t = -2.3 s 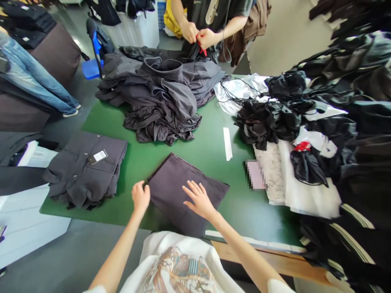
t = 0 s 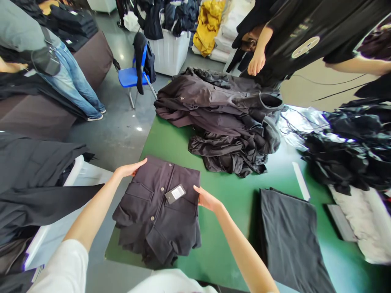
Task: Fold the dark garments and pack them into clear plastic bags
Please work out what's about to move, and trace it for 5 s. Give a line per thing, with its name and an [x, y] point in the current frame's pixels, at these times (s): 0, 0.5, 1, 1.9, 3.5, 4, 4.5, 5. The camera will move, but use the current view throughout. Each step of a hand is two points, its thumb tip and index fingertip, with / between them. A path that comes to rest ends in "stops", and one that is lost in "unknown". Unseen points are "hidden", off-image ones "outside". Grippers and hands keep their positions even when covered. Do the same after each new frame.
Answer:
folded dark buttoned jacket with tag: [161, 208] [157, 219] [156, 227] [133, 223] hidden [386, 287] outside outside
left hand: [147, 158]/[149, 170] [134, 184]/[137, 185] [141, 197]/[135, 189] [121, 219]/[127, 208] outside [305, 276]/[284, 259] [303, 245]/[275, 239] [302, 208]/[286, 201]
right hand: [194, 185]/[190, 188] [192, 219]/[184, 219] [185, 236]/[184, 223] [184, 239]/[179, 237] outside outside/[354, 291] [366, 244]/[351, 237] [360, 232]/[348, 227]

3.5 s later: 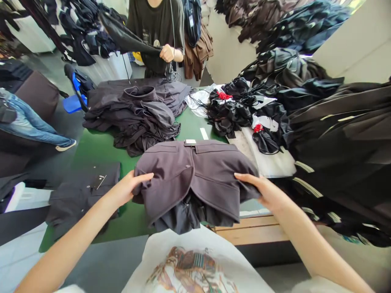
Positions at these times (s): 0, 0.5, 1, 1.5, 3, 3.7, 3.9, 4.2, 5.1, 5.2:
folded dark buttoned jacket with tag: [194, 181] [198, 185] [200, 186] [200, 183] [196, 180] stops
clear plastic bag: hidden hidden hidden hidden [273, 153] [292, 139] [273, 156] [236, 180] [246, 200] [244, 201]
left hand: [155, 176]/[155, 171] [180, 199]/[176, 196] [180, 181]/[173, 185] [180, 157]/[176, 157] [199, 185]/[188, 175] [208, 179]/[202, 177] [246, 176]/[240, 168] [275, 194]/[278, 196] [274, 214]/[274, 219] [268, 217]/[271, 220]
right hand: [235, 175]/[233, 173] [221, 199]/[220, 198] [221, 165]/[220, 165] [221, 159]/[219, 159] [291, 164]/[288, 165] [333, 139]/[321, 135] [295, 182]/[288, 174] [287, 199]/[281, 194] [281, 219]/[274, 214] [280, 222]/[272, 216]

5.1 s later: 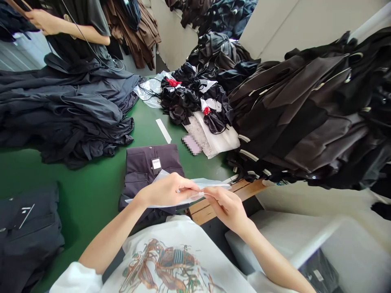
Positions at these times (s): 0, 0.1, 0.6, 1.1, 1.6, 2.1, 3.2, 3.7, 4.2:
clear plastic bag: [177, 187] [176, 189] [184, 190] [167, 196] [163, 194] [168, 175] [149, 134] [152, 129] [150, 133]
left hand: [198, 194]/[203, 198] [196, 198]/[200, 200] [140, 195]/[144, 192] [122, 206]/[126, 200] [133, 209]/[142, 207] [121, 165]/[132, 160] [129, 149]/[127, 148] [137, 139]/[133, 141] [133, 148]/[132, 150]
right hand: [208, 196]/[201, 194] [208, 199]/[199, 196] [235, 207]/[225, 199] [222, 214]/[218, 212] [179, 208]/[178, 210] [203, 170]/[200, 167] [174, 144]/[176, 144] [172, 138]/[172, 139] [166, 145]/[165, 147]

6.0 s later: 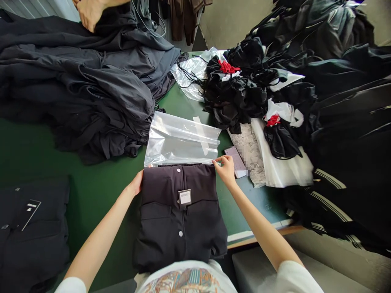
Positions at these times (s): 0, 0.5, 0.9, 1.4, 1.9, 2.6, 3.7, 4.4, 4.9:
clear plastic bag: [182, 142] [183, 147] [182, 146] [180, 147] [181, 146] [181, 152] [180, 153] [179, 153] [176, 158]
left hand: [151, 167]/[155, 174] [151, 170]/[154, 171] [149, 169]/[152, 171] [148, 168]/[152, 168] [146, 172]/[147, 165] [143, 185]/[145, 185] [150, 185]/[151, 181] [154, 189]/[153, 190] [153, 201]/[153, 197]
right hand: [214, 162]/[215, 162] [212, 180]/[209, 178] [153, 184]/[146, 176] [153, 186]/[146, 176] [212, 179]/[214, 172] [214, 179]/[212, 179] [212, 178]/[207, 180] [211, 175]/[209, 175] [208, 188]/[208, 181]

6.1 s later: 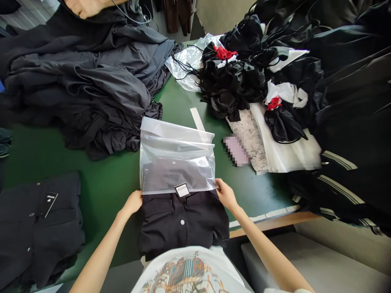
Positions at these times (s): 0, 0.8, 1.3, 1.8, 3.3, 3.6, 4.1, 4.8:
clear plastic bag: [177, 158] [173, 156] [175, 160] [175, 164] [178, 161] [179, 162] [179, 161] [180, 184]
left hand: [146, 195]/[149, 195] [139, 191]/[147, 186] [140, 198]/[144, 191] [143, 204]/[146, 197] [145, 199]/[148, 193] [149, 202]/[149, 191] [143, 200]/[146, 193] [144, 236]/[147, 226]
right hand: [214, 186]/[212, 182] [213, 179]/[210, 176] [214, 186]/[212, 183] [219, 193]/[215, 192] [217, 193]/[214, 191] [216, 193]/[214, 190] [215, 195]/[215, 192] [222, 221]/[222, 215]

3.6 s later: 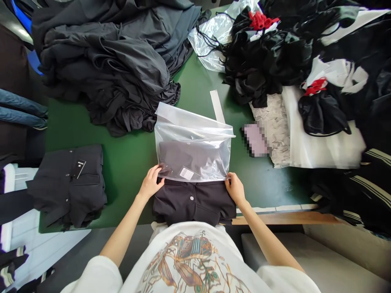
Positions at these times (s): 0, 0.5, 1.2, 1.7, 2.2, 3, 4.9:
folded dark buttoned jacket with tag: [192, 187] [192, 187] [192, 187] [203, 151] [202, 181] [207, 156] [205, 158]
clear plastic bag: [193, 145] [192, 144] [191, 167] [204, 134] [205, 158] [211, 140] [205, 155]
left hand: [162, 177]/[162, 168] [156, 176]/[158, 170] [156, 206]/[158, 198] [167, 164]/[171, 160] unknown
right hand: [227, 179]/[225, 176] [226, 180]/[226, 178] [229, 205]/[230, 200] [237, 172]/[237, 170] [238, 196]/[237, 192] [240, 182]/[235, 177] [248, 204]/[247, 211]

